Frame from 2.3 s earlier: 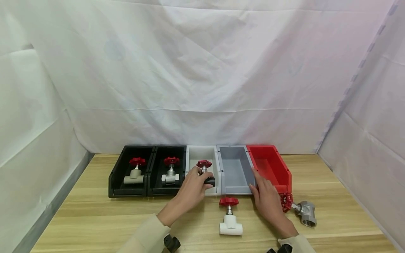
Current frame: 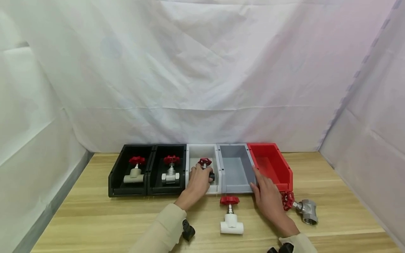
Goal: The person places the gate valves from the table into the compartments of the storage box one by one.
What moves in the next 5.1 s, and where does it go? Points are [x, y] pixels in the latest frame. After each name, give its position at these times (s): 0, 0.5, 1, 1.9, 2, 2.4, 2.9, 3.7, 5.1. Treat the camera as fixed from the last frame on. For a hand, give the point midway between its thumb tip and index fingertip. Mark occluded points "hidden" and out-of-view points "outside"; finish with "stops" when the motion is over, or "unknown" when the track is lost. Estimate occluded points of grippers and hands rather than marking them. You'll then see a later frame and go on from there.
left hand: [211, 176] [211, 175] [212, 175] [213, 175] [213, 175] [207, 175] [190, 179] stops
right hand: [252, 179] [252, 178] [252, 178] [253, 178] [252, 178] [253, 178] [252, 179] [253, 180] [223, 223]

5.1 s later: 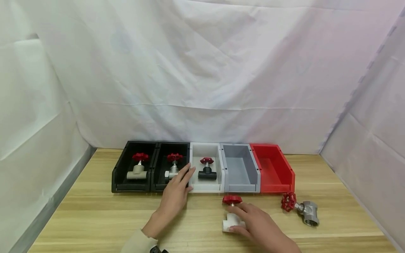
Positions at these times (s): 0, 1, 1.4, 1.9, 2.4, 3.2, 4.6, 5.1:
white gate valve with red handwheel: [233, 216] [231, 214] [231, 213] [230, 212] [230, 210] [236, 192] [241, 168] [239, 165]
right hand: [226, 222] [224, 230] [225, 227] [224, 226] [224, 223] [229, 206] [235, 178] [234, 173]

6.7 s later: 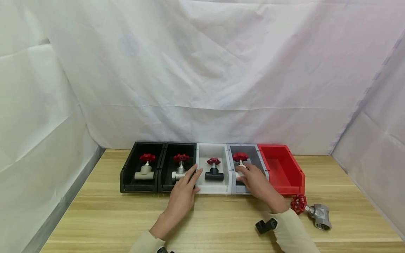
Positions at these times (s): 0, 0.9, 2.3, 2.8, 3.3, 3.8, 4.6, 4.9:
right hand: [236, 176] [236, 177] [236, 178] [243, 177] [273, 187] [300, 197] [308, 212] [307, 217]

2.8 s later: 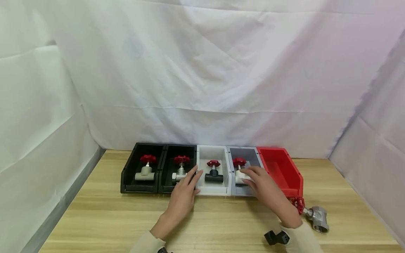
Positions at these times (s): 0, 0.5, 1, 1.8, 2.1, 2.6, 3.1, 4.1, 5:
steel gate valve with red handwheel: [312, 213] [312, 213] [312, 213] [311, 213] [312, 214] [309, 214] [301, 217] [288, 216] [285, 216]
right hand: [243, 179] [273, 189] [298, 199] [306, 214] [305, 218] [300, 220] [292, 223] [284, 229] [282, 227]

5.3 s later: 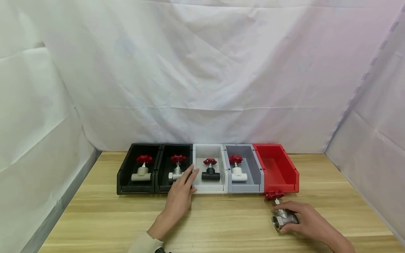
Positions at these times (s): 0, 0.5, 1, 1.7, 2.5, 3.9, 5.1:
steel gate valve with red handwheel: [281, 212] [281, 211] [280, 211] [280, 211] [280, 211] [282, 183] [274, 166]
right hand: [278, 221] [279, 221] [278, 221] [275, 224] [277, 225] [279, 195] [272, 175]

